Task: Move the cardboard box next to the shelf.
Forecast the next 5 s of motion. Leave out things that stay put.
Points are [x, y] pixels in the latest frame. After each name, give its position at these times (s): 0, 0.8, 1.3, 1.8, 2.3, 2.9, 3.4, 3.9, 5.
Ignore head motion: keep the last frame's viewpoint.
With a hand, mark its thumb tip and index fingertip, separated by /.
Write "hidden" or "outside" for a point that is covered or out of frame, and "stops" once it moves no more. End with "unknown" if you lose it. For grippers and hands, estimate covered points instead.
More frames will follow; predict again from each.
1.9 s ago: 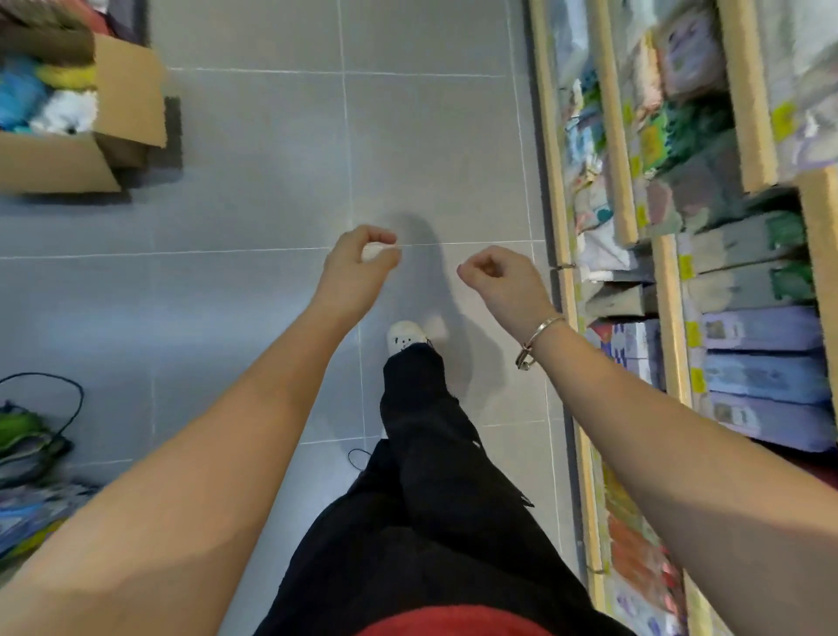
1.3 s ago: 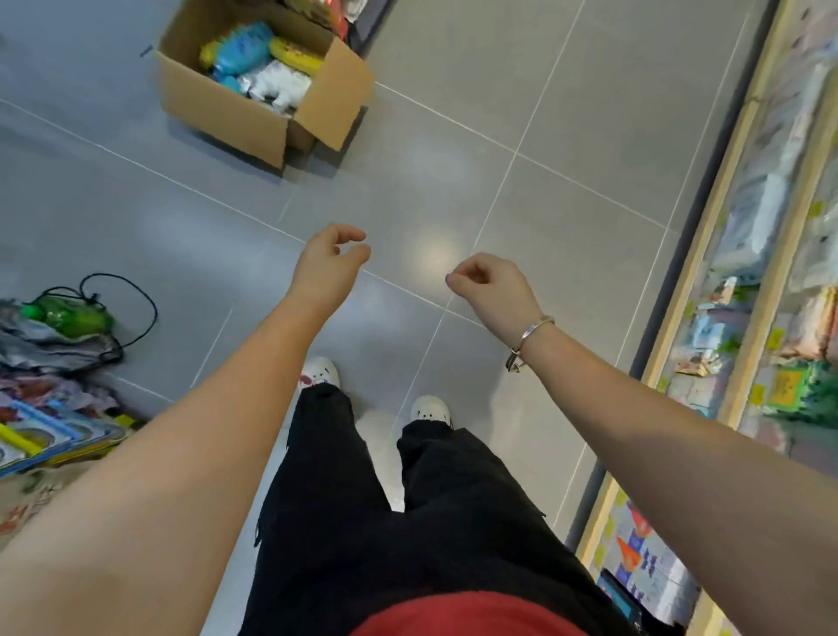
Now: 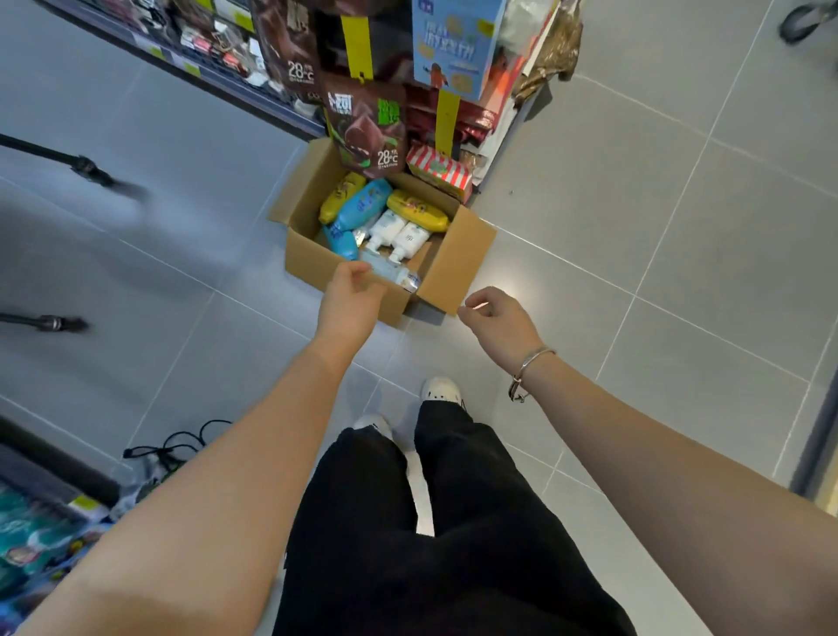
open cardboard box: [382, 233] [382, 233] [381, 239] [382, 257] [384, 268] [396, 302] [428, 377] [531, 592] outside
blue shampoo bottle: [363, 206] [363, 206] [363, 206] [363, 206] [367, 238] [377, 276] [434, 324] [588, 556] outside
blue shampoo bottle: [342, 243] [342, 243] [342, 243] [342, 243] [347, 279] [347, 320] [361, 359] [486, 536] outside
yellow shampoo bottle: [340, 198] [340, 198] [340, 198] [340, 198] [343, 232] [350, 266] [406, 289] [580, 493] outside
yellow shampoo bottle: [418, 211] [418, 211] [418, 211] [418, 211] [419, 240] [437, 286] [506, 392] outside outside
white pump shampoo bottle: [410, 241] [410, 241] [410, 241] [410, 241] [410, 268] [421, 316] [460, 416] outside outside
white pump shampoo bottle: [386, 229] [386, 229] [386, 229] [386, 229] [388, 258] [396, 301] [439, 374] [556, 607] outside
left hand: [376, 280]/[366, 260] [305, 215]/[298, 199] [325, 236]/[302, 214] [311, 243]/[300, 231] [314, 236]/[310, 233] [312, 263]/[312, 262] [365, 264]/[361, 255] [570, 448]/[571, 433] outside
right hand: [460, 305]/[465, 305] [398, 249]/[407, 256] [424, 271]/[438, 277] [439, 286]/[439, 283] [447, 293]/[448, 293] [467, 355]/[468, 354] [492, 515]/[490, 510] outside outside

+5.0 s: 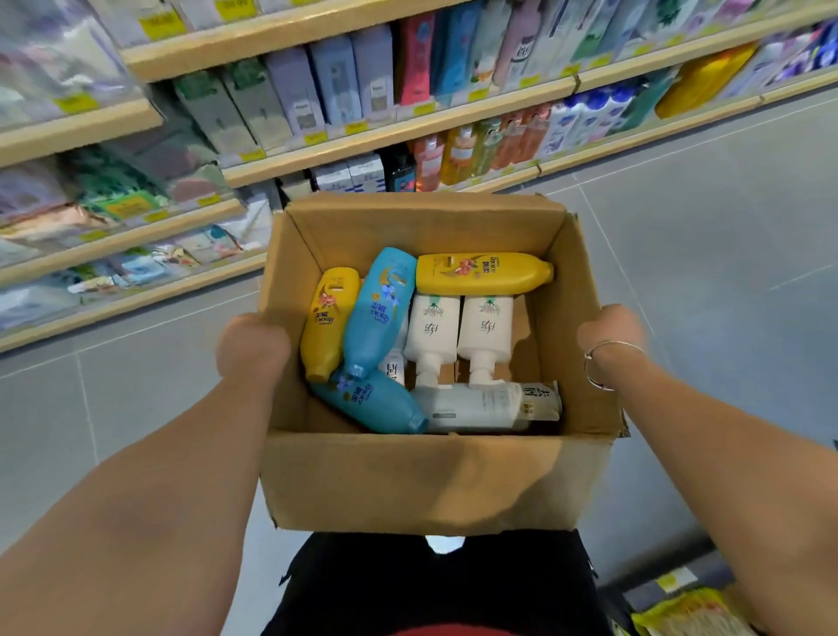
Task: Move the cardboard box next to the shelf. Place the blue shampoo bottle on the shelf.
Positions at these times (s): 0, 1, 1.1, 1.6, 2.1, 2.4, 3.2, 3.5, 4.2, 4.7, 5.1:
open cardboard box: [435, 357] [498, 174] [485, 178] [447, 255] [421, 300] [408, 300] stops
blue shampoo bottle: [380, 311] [447, 199] [437, 207] [425, 292] [407, 330] [396, 332] [383, 336] [383, 337] [407, 322] [417, 327] [407, 319]
blue shampoo bottle: [373, 401] [494, 241] [487, 241] [479, 299] [450, 326] [438, 325] [437, 329] [436, 334] [418, 295] [416, 299] [409, 284]
yellow shampoo bottle: [329, 323] [432, 210] [424, 219] [427, 307] [415, 344] [408, 345] stops
yellow shampoo bottle: [482, 274] [483, 123] [464, 131] [417, 227] [386, 284] [372, 288] stops
white pump shampoo bottle: [486, 332] [522, 93] [502, 100] [456, 207] [423, 275] [413, 281] [415, 290] [415, 290] [415, 290] [415, 290] hidden
white pump shampoo bottle: [432, 332] [489, 162] [475, 167] [445, 249] [418, 299] [408, 302] [413, 302] [413, 302] [413, 302] [413, 302] hidden
left hand: [265, 330]/[263, 330] [410, 266]/[401, 274] [410, 276]/[401, 286] [437, 354]/[433, 363] [428, 377]/[426, 384] [423, 374]/[420, 379] [407, 334]/[401, 319] [412, 344]/[406, 325] [402, 301]/[393, 322] [422, 315]/[406, 325] [414, 308]/[404, 316]
right hand: [598, 334]/[590, 336] [567, 115]/[561, 120] [540, 116]/[537, 120] [469, 185]/[464, 187] [417, 235]/[414, 235] [400, 241]/[398, 240] [429, 320]/[435, 310] [448, 327]/[435, 322] [401, 285]/[400, 285] [415, 304]/[406, 299] [411, 293]/[398, 286]

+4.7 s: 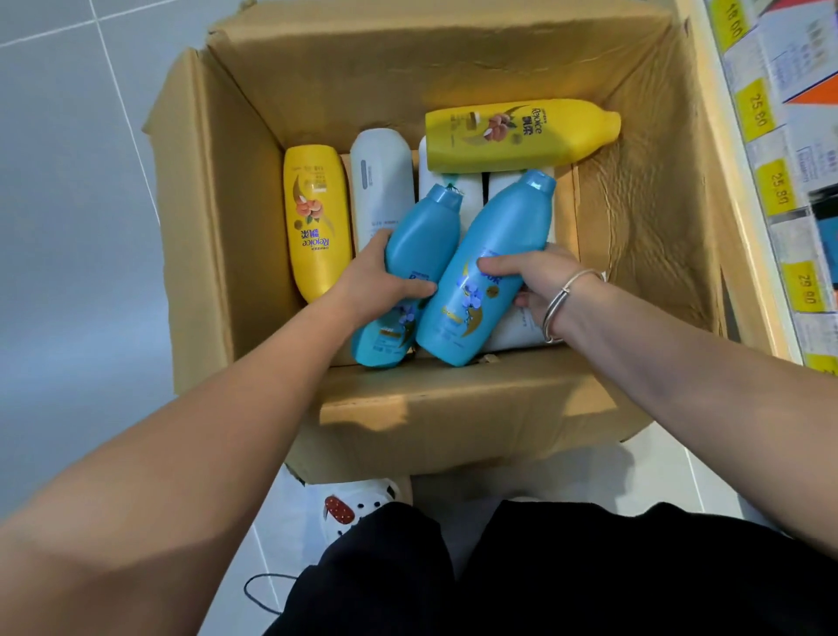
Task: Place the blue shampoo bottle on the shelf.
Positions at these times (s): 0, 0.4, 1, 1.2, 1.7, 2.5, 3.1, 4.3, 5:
blue shampoo bottle: [409, 273] [419, 226] hidden hidden hidden hidden hidden hidden hidden
blue shampoo bottle: [484, 269] [540, 216] hidden hidden hidden hidden hidden hidden hidden
left hand: [436, 286]/[414, 244] [447, 237]/[427, 212] unknown
right hand: [470, 264]/[489, 247] [506, 226]/[535, 185] unknown

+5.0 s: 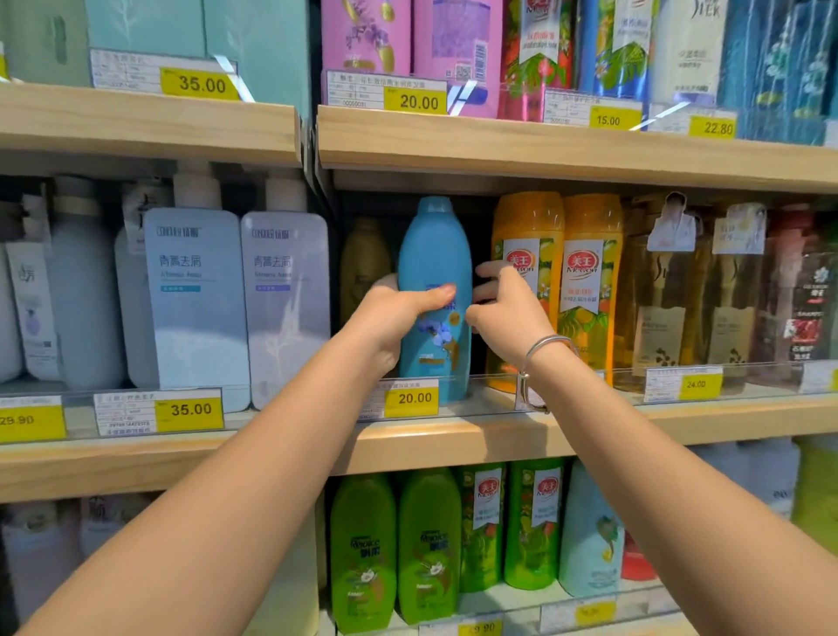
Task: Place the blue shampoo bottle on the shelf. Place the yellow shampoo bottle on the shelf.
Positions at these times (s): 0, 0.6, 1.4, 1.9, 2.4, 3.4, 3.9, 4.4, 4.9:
blue shampoo bottle: [435, 299] [473, 294] hidden hidden hidden hidden hidden hidden hidden
blue shampoo bottle: [435, 273] [424, 248] stops
left hand: [456, 290]/[449, 289] [441, 317]/[432, 269] outside unknown
right hand: [466, 311]/[475, 270] [443, 320]/[498, 238] outside outside unknown

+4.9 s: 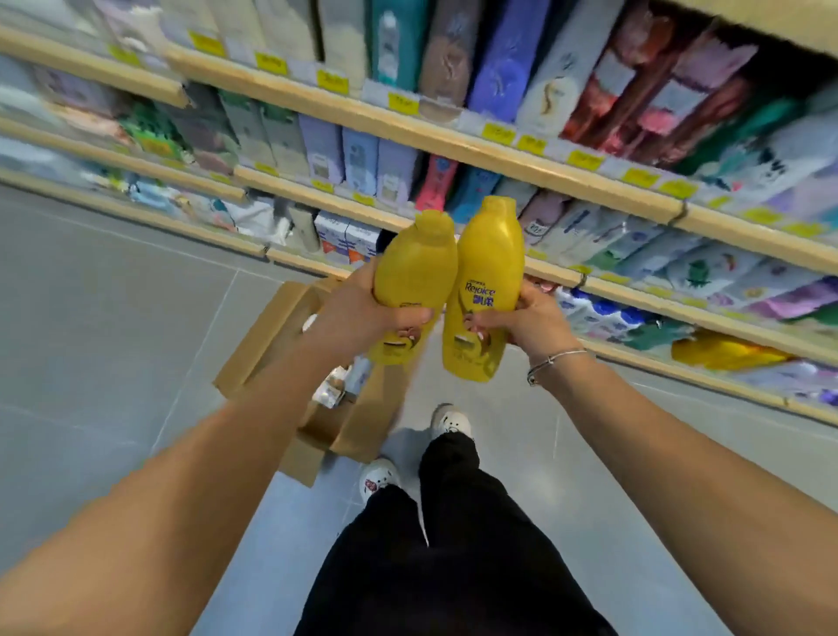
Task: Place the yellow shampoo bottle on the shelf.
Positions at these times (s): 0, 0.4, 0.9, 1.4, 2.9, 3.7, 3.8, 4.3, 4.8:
yellow shampoo bottle: [412, 288] [823, 86] hidden hidden hidden hidden hidden hidden hidden
yellow shampoo bottle: [483, 288] outside hidden hidden hidden hidden hidden hidden hidden
left hand: [436, 310]/[418, 272] [835, 149]/outside unknown
right hand: [466, 325]/[477, 292] [801, 214]/outside unknown

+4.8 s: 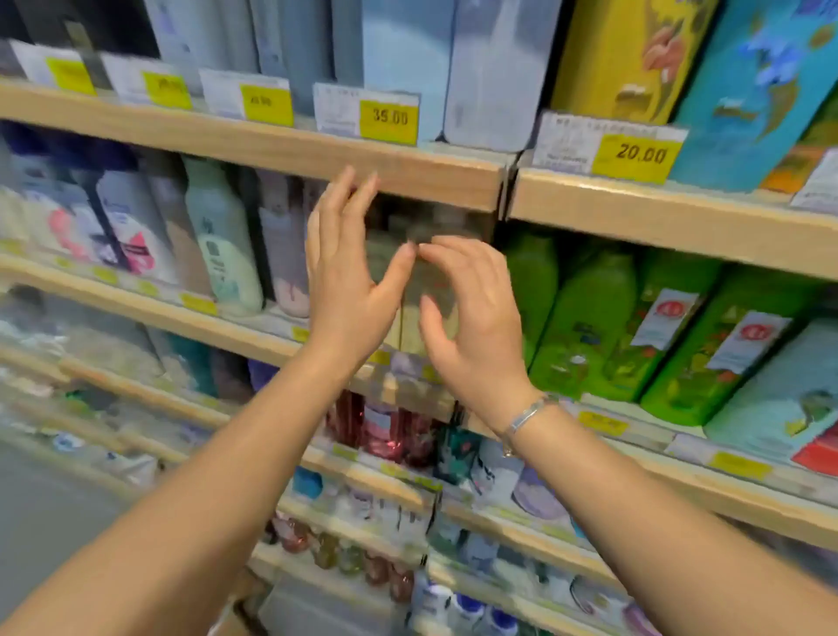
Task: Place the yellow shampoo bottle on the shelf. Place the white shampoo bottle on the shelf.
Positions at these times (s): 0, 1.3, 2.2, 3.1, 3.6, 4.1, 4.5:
white pump shampoo bottle: hidden [60, 600] [157, 623] outside outside outside outside
left hand: [406, 241]/[372, 179] outside/[1, 632] outside/[148, 625] outside outside outside outside
right hand: [431, 296]/[425, 248] [102, 612]/[107, 606] outside/[176, 626] outside outside outside/[153, 616] outside/[168, 632]

